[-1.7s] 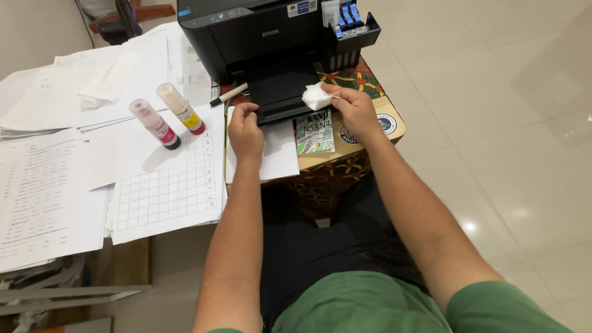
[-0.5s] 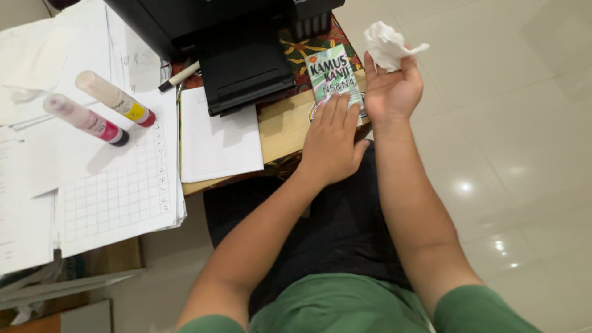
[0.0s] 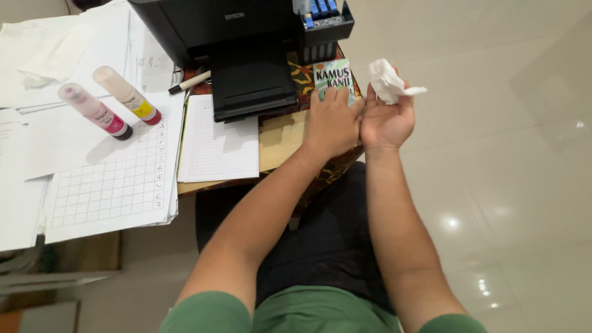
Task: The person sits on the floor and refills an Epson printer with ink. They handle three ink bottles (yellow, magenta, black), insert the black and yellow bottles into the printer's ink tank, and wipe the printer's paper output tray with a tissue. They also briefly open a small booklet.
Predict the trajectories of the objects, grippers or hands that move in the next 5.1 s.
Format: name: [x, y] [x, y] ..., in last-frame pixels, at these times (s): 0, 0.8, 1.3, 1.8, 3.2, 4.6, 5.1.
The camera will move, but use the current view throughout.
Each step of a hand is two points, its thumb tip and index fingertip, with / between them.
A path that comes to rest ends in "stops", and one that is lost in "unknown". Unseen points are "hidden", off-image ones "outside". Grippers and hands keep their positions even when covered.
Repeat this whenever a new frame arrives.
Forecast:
crumpled white tissue: [388, 81] [383, 81] [381, 83] [263, 89] [213, 65] [311, 103] [311, 103]
small green Kamus Kanji booklet: [334, 85] [316, 85] [321, 75] stops
black ink bottle: [301, 5] [301, 5] [301, 5] [301, 5] [301, 5] hidden [277, 17]
left hand: [356, 119]/[358, 102] [359, 129]/[331, 97] [355, 128]/[352, 95] [212, 95]/[200, 81] [217, 113]/[199, 94] [200, 72]/[188, 62] [248, 8]/outside
right hand: [409, 91]/[402, 76] [405, 88]/[398, 79] [406, 82]/[398, 73] [282, 97]/[277, 86] [227, 78]/[218, 75] unknown

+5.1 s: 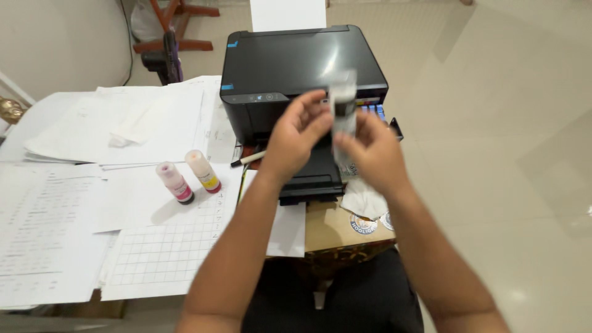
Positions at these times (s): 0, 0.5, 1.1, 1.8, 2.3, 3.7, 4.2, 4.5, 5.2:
black ink bottle: [344, 120] [337, 182] [257, 174] [254, 201] stops
magenta ink bottle: [176, 183] [176, 183] [176, 183] [176, 183] [176, 183] hidden [175, 177] [214, 171] [357, 154]
left hand: [326, 118]/[324, 96] [334, 216]/[331, 196] [267, 188]/[250, 180] [348, 128]/[343, 87] [337, 126]/[346, 88] [176, 151]/[148, 120] [188, 190]/[176, 176] [217, 194]/[212, 172] [357, 168]/[355, 156]
right hand: [340, 139]/[342, 122] [346, 175]/[354, 150] [377, 168]/[383, 141] [372, 135]/[368, 84] [363, 126]/[359, 78] [238, 156]/[226, 138] [217, 165]/[212, 146] [220, 207]/[214, 176] [355, 182]/[360, 161]

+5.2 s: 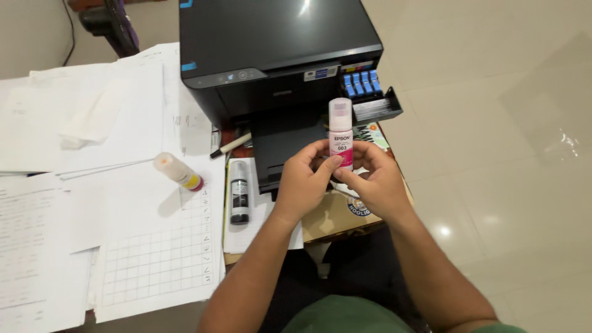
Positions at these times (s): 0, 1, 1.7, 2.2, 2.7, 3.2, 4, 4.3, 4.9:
magenta ink bottle: [340, 137] [219, 154] [220, 166] [221, 175] stops
yellow ink bottle: [179, 172] [161, 164] [205, 158] [273, 130] [320, 115] [379, 109] [395, 62] [377, 59] [390, 63]
left hand: [341, 156]/[338, 140] [180, 169]/[165, 156] [210, 168]/[203, 140] [275, 164]/[265, 115] [320, 150]/[314, 109] [375, 144]/[369, 117] [337, 80]/[338, 71] [332, 90]/[337, 76] [341, 86]/[346, 76]
right hand: [340, 171]/[345, 145] [226, 188]/[229, 165] [223, 187]/[218, 168] [284, 165]/[283, 146] [327, 153]/[326, 134] [380, 146]/[381, 125] [402, 91]/[396, 81] [381, 82]/[376, 74] [392, 88]/[389, 80]

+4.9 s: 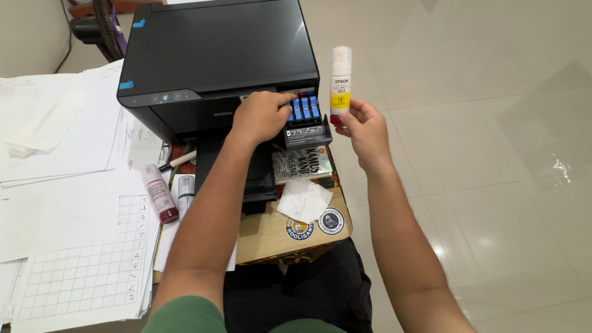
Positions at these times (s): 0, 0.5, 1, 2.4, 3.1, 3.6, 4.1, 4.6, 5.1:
yellow ink bottle: [340, 86] [347, 73] [257, 101] [312, 77] [305, 78] [304, 77] [304, 75] [294, 92] [294, 92]
left hand: [288, 108]/[296, 97] [286, 101]/[289, 90] [246, 131]/[246, 108] [309, 101]/[298, 81] [306, 93]/[294, 69] [307, 96]/[295, 76] [308, 93]/[294, 60] [180, 130]/[197, 142] [158, 186]/[160, 185]
right hand: [343, 111]/[342, 102] [343, 106]/[344, 91] [254, 139]/[252, 121] [306, 56]/[317, 25] [303, 58]/[309, 34] [305, 61]/[310, 38] [306, 58]/[312, 35] [362, 117]/[360, 114] [299, 224]/[304, 198]

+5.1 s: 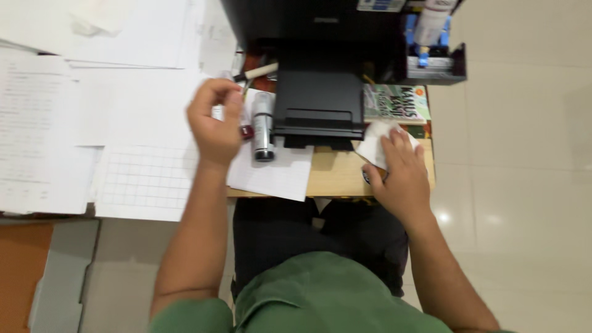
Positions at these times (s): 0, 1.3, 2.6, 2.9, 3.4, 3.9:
crumpled white tissue: [384, 144] [308, 60] [307, 56] [310, 105] [285, 127] [378, 114]
left hand: [236, 92]/[238, 91] [266, 130]/[264, 120] [271, 135]/[267, 104] [271, 134]/[267, 103] [270, 134]/[268, 105] [266, 134]/[267, 108]
right hand: [369, 166]/[385, 140] [328, 83]/[309, 76] [327, 77]/[304, 66] [340, 122]/[312, 118] [304, 152]/[283, 140] [396, 132]/[392, 113]

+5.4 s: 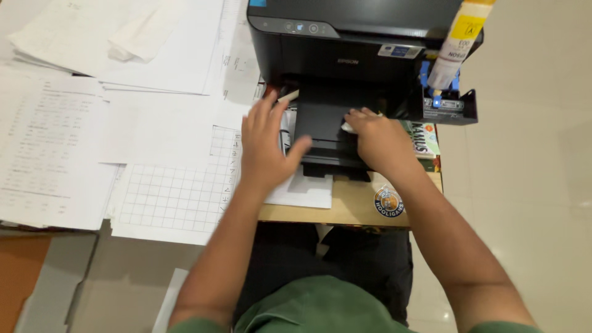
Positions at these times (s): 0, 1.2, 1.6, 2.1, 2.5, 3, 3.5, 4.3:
crumpled white tissue: [351, 125] [313, 111] [325, 116] [320, 113] [314, 100] [324, 94] [300, 114] [354, 133]
left hand: [310, 142]/[286, 102] [263, 173]/[254, 157] [113, 246]/[135, 234] [117, 236]/[108, 232] [275, 134]/[275, 117] [286, 95]/[292, 78] [288, 101]/[296, 90] [292, 104]/[299, 92]
right hand: [367, 131]/[347, 116] [324, 124]/[307, 121] [334, 128]/[320, 124] [326, 125]/[314, 118] [325, 112]/[306, 107] [336, 107]/[318, 95] [318, 122]/[292, 114] [362, 144]/[348, 128]

